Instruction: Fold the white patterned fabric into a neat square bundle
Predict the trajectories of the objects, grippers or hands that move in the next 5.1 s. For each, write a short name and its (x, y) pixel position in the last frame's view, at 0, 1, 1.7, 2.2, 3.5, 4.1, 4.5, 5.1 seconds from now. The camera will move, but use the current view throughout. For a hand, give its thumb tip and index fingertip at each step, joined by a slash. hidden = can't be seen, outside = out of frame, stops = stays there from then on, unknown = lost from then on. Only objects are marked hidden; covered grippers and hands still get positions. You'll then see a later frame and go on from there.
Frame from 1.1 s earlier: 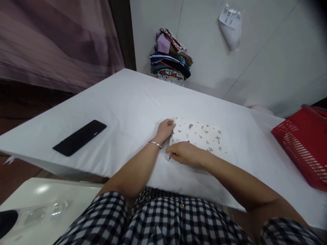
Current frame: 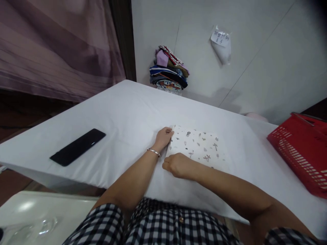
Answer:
white patterned fabric: (195, 152) (191, 152) (190, 152) (190, 152) (188, 150) (193, 151) (195, 151) (201, 153)
left hand: (173, 132)/(172, 131) (173, 132)/(172, 131) (172, 132)/(172, 131) (171, 131)/(171, 130) (180, 138)/(177, 129) (180, 138)/(178, 130) (178, 136)/(175, 127) (169, 153)/(166, 157)
right hand: (169, 168)/(167, 171) (179, 132)/(176, 127) (175, 125)/(174, 127) (175, 127)/(174, 125) (199, 136)/(202, 131) (210, 141)/(212, 136) (222, 155)/(223, 148) (194, 168)/(188, 157)

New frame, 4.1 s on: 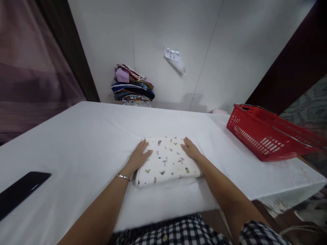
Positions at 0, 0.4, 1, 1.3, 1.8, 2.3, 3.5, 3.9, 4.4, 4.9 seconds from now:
left hand: (151, 151)/(149, 143) (149, 149)/(145, 141) (136, 171)/(136, 177) (143, 187)/(139, 190) (142, 186)/(138, 191) (142, 181)/(139, 187) (140, 173)/(137, 181) (145, 168)/(140, 174) (142, 166)/(140, 174) (145, 160)/(142, 170)
right hand: (182, 145)/(183, 139) (193, 155)/(194, 148) (166, 178)/(160, 168) (159, 187)/(154, 172) (160, 186)/(154, 172) (160, 185)/(154, 173) (163, 184)/(156, 174) stops

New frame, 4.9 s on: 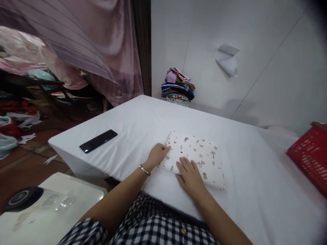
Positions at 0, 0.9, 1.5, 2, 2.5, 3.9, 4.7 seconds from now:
left hand: (170, 147)/(165, 154) (169, 144)/(166, 149) (177, 154)/(177, 146) (174, 146)/(171, 139) (174, 147)/(171, 139) stops
right hand: (179, 174)/(176, 163) (179, 174)/(176, 162) (195, 168)/(200, 157) (221, 153)/(220, 150) (212, 150)/(217, 148) (216, 143)/(218, 145) (206, 142)/(210, 137)

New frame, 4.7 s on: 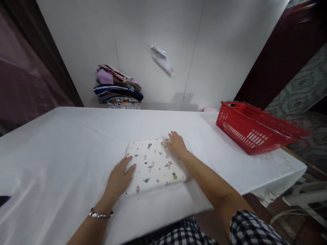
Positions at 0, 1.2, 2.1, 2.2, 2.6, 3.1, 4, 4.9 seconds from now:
left hand: (133, 165)/(131, 158) (134, 166)/(132, 158) (134, 166)/(133, 159) (133, 164)/(132, 157) (137, 148)/(133, 150) (133, 148)/(131, 150) (134, 148)/(132, 150) (131, 146)/(130, 151)
right hand: (167, 142)/(169, 136) (143, 154)/(148, 143) (151, 163)/(154, 151) (151, 162)/(154, 151) (167, 146)/(168, 139) (175, 144)/(176, 140) (175, 144)/(177, 140) (173, 146)/(175, 137)

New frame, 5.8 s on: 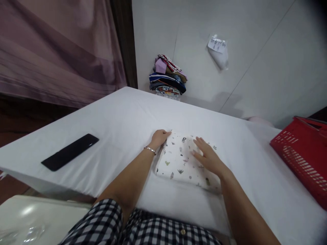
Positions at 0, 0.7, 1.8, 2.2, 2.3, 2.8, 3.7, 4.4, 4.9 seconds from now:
left hand: (171, 133)/(167, 137) (170, 132)/(168, 137) (171, 133)/(168, 137) (171, 133)/(168, 137) (171, 133)/(168, 137) (170, 132)/(167, 136) (170, 129)/(170, 129) (176, 139)/(175, 132) (176, 139)/(175, 132)
right hand: (192, 152)/(192, 140) (171, 147)/(165, 146) (166, 145)/(165, 148) (165, 147)/(165, 151) (164, 148)/(165, 151) (167, 147)/(162, 146) (167, 140)/(169, 132) (203, 148)/(206, 141) (222, 155)/(218, 154)

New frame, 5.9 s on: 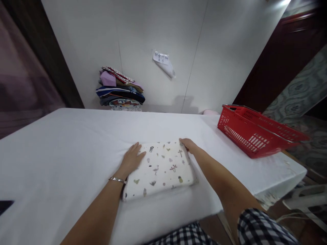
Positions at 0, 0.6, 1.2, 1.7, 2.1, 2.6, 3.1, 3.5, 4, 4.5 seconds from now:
white patterned fabric: (159, 167) (161, 166) (161, 167) (163, 166) (161, 167) (164, 170) (164, 171) (164, 169) stops
left hand: (144, 152)/(141, 146) (145, 153)/(142, 146) (145, 152)/(143, 145) (144, 150)/(143, 145) (126, 169)/(126, 168) (131, 203)/(128, 205) (133, 202)/(130, 207) (129, 204)/(127, 209) (134, 194)/(129, 199) (135, 187)/(128, 193)
right hand: (179, 139)/(180, 141) (180, 140)/(181, 138) (188, 156)/(189, 154) (189, 164)/(191, 157) (171, 174)/(167, 167) (144, 187)/(140, 186) (145, 188)/(139, 187) stops

